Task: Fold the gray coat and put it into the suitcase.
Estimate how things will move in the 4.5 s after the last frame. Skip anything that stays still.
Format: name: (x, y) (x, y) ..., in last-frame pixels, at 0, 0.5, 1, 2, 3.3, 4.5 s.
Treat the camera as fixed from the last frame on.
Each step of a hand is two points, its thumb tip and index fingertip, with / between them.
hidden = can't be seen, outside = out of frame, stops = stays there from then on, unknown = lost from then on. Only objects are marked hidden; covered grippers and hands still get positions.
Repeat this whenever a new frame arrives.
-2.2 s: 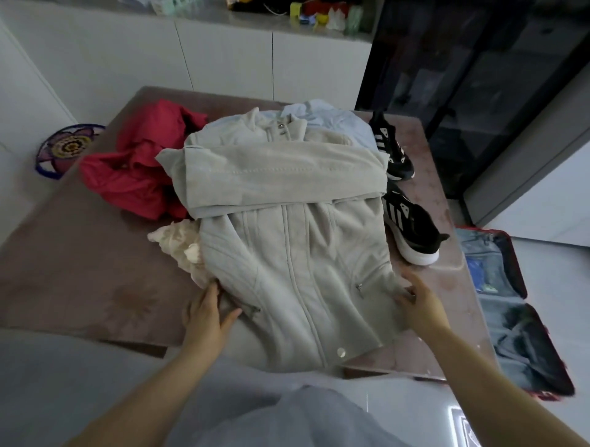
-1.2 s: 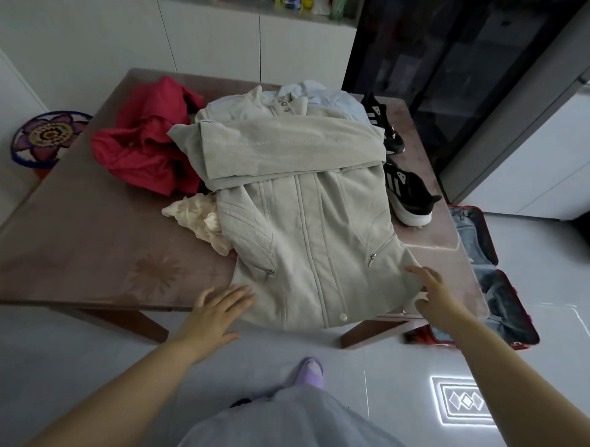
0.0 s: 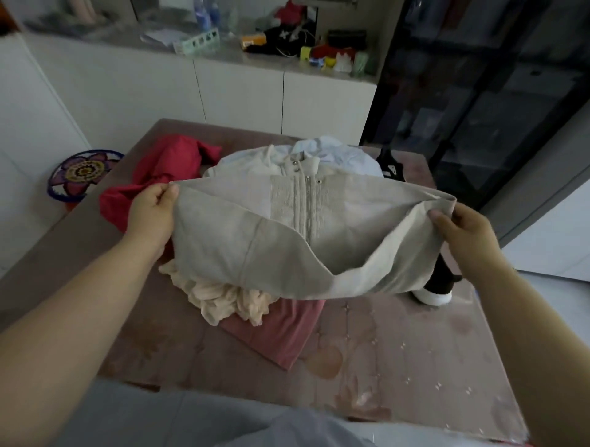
light gray coat: (304, 230) (298, 198) (295, 207) (295, 204) (294, 194) (282, 183)
left hand: (174, 183)/(182, 185) (174, 133)/(178, 131) (238, 174)/(231, 165) (234, 156)/(232, 143) (224, 221)/(271, 193) (295, 162)/(319, 184)
right hand: (433, 209)/(427, 207) (381, 140)/(387, 129) (356, 182)/(371, 176) (363, 169)/(374, 163) (368, 240)/(356, 218) (305, 196)/(311, 167)

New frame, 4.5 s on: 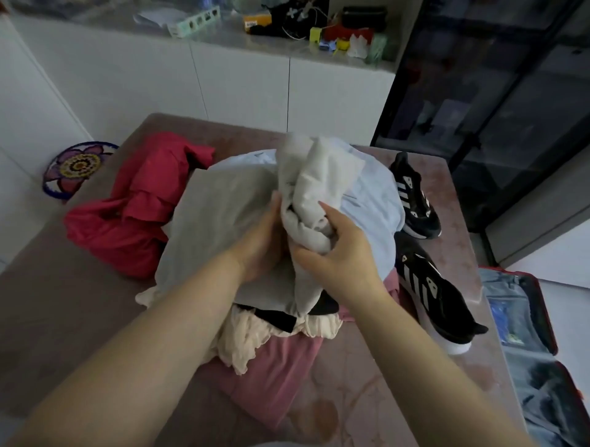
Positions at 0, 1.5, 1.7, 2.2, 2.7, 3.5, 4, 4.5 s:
light gray coat: (267, 221) (220, 234) (224, 231) (221, 229) (379, 346) (405, 378) (386, 388) (390, 386)
left hand: (285, 193)/(315, 218) (209, 248)/(198, 205) (188, 238)/(167, 230) (177, 221)/(185, 229) (351, 344)/(329, 323) (364, 352)/(333, 352) (346, 359)/(309, 323) (357, 384)/(336, 358)
right hand: (293, 244)/(303, 204) (228, 232)/(251, 187) (240, 236)/(277, 217) (231, 247)/(264, 234) (432, 392)/(410, 359) (442, 350)/(437, 351) (419, 363)/(417, 344) (426, 385)/(423, 364)

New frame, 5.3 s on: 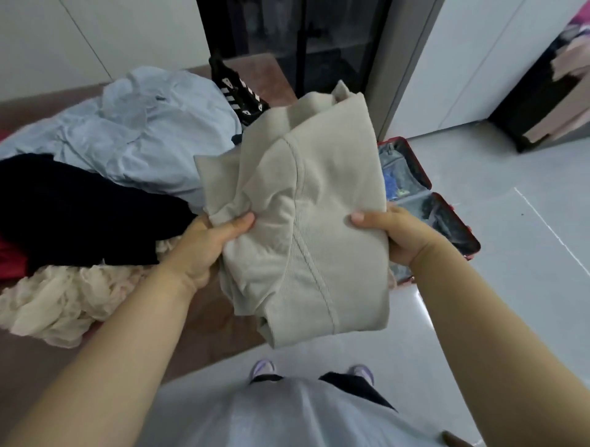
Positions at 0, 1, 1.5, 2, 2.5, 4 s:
light gray coat: (304, 217) (504, 253) (474, 249) (455, 240) (405, 242) (394, 255)
left hand: (260, 217)/(254, 201) (488, 210)/(485, 216) (452, 210)/(459, 214) (440, 212)/(429, 225) (395, 229)/(390, 229) (407, 253)/(394, 242)
right hand: (348, 228)/(337, 211) (565, 237)/(545, 243) (520, 208)/(506, 227) (489, 217)/(479, 226) (427, 239)/(427, 234) (410, 256)/(400, 235)

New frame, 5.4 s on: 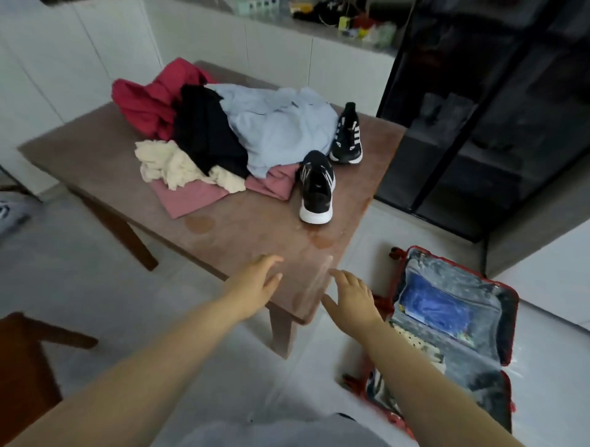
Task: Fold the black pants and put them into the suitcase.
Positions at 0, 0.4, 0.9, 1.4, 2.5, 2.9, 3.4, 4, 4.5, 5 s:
black pants: (205, 131) (205, 131) (205, 131) (201, 128) (245, 174) (231, 168) (231, 170) (214, 158) (199, 176) (128, 172)
left hand: (280, 272)/(281, 255) (231, 208)/(231, 197) (197, 156)/(196, 134) (180, 117)/(181, 85) (215, 136)/(222, 94) (209, 118)/(190, 94) (213, 109)/(204, 85) (211, 103)/(221, 94) (166, 151)/(193, 96) (87, 170)/(93, 160)
right hand: (320, 292)/(329, 267) (274, 229)/(283, 210) (213, 164)/(221, 143) (215, 132)/(227, 112) (282, 202)/(296, 194) (233, 149)/(260, 129) (217, 141)/(237, 114) (200, 105)/(234, 76) (182, 145)/(186, 137) (95, 170)/(100, 153)

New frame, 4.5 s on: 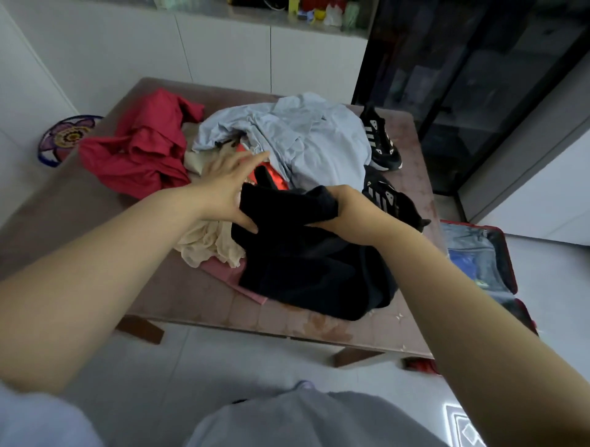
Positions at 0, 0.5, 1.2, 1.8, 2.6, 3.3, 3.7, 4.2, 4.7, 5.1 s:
black pants: (309, 249) (237, 300) (206, 320) outside outside (427, 380) (400, 361) (331, 378) outside outside
left hand: (258, 233)/(268, 150) (192, 308)/(201, 293) (208, 320)/(233, 290) outside outside/(370, 394) (297, 351)/(332, 305) (286, 322)/(300, 312) (270, 340)/(281, 332) (260, 375)/(270, 359) (399, 395)/(376, 324)
right hand: (302, 225)/(304, 212) (255, 319)/(251, 291) (189, 301)/(247, 220) outside (468, 433)/(493, 401) (550, 391)/(576, 363) (481, 344)/(495, 316) (380, 353)/(386, 336) (351, 365)/(368, 364) (322, 356)/(329, 326)

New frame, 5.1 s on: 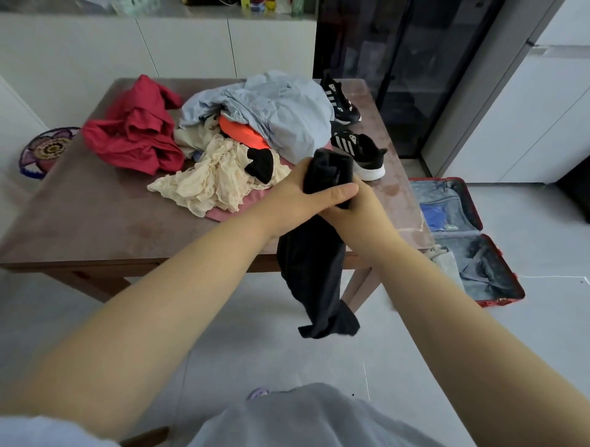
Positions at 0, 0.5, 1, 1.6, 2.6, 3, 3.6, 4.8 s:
black pants: (318, 244) (325, 232) (316, 232) (308, 250) (303, 235) (330, 165) (296, 136) (282, 195)
left hand: (356, 185)/(341, 164) (336, 162)/(339, 169) (243, 146)/(242, 157) (317, 145)/(318, 170) (273, 167)/(274, 134) (280, 179)/(280, 155) (260, 81)/(260, 68) (230, 164)/(235, 138)
right hand: (310, 195)/(312, 175) (350, 183)/(340, 174) (404, 158)/(407, 173) (312, 198)/(342, 149) (349, 179)/(351, 158) (343, 68)/(357, 56) (363, 55)/(379, 32) (298, 206)/(304, 200)

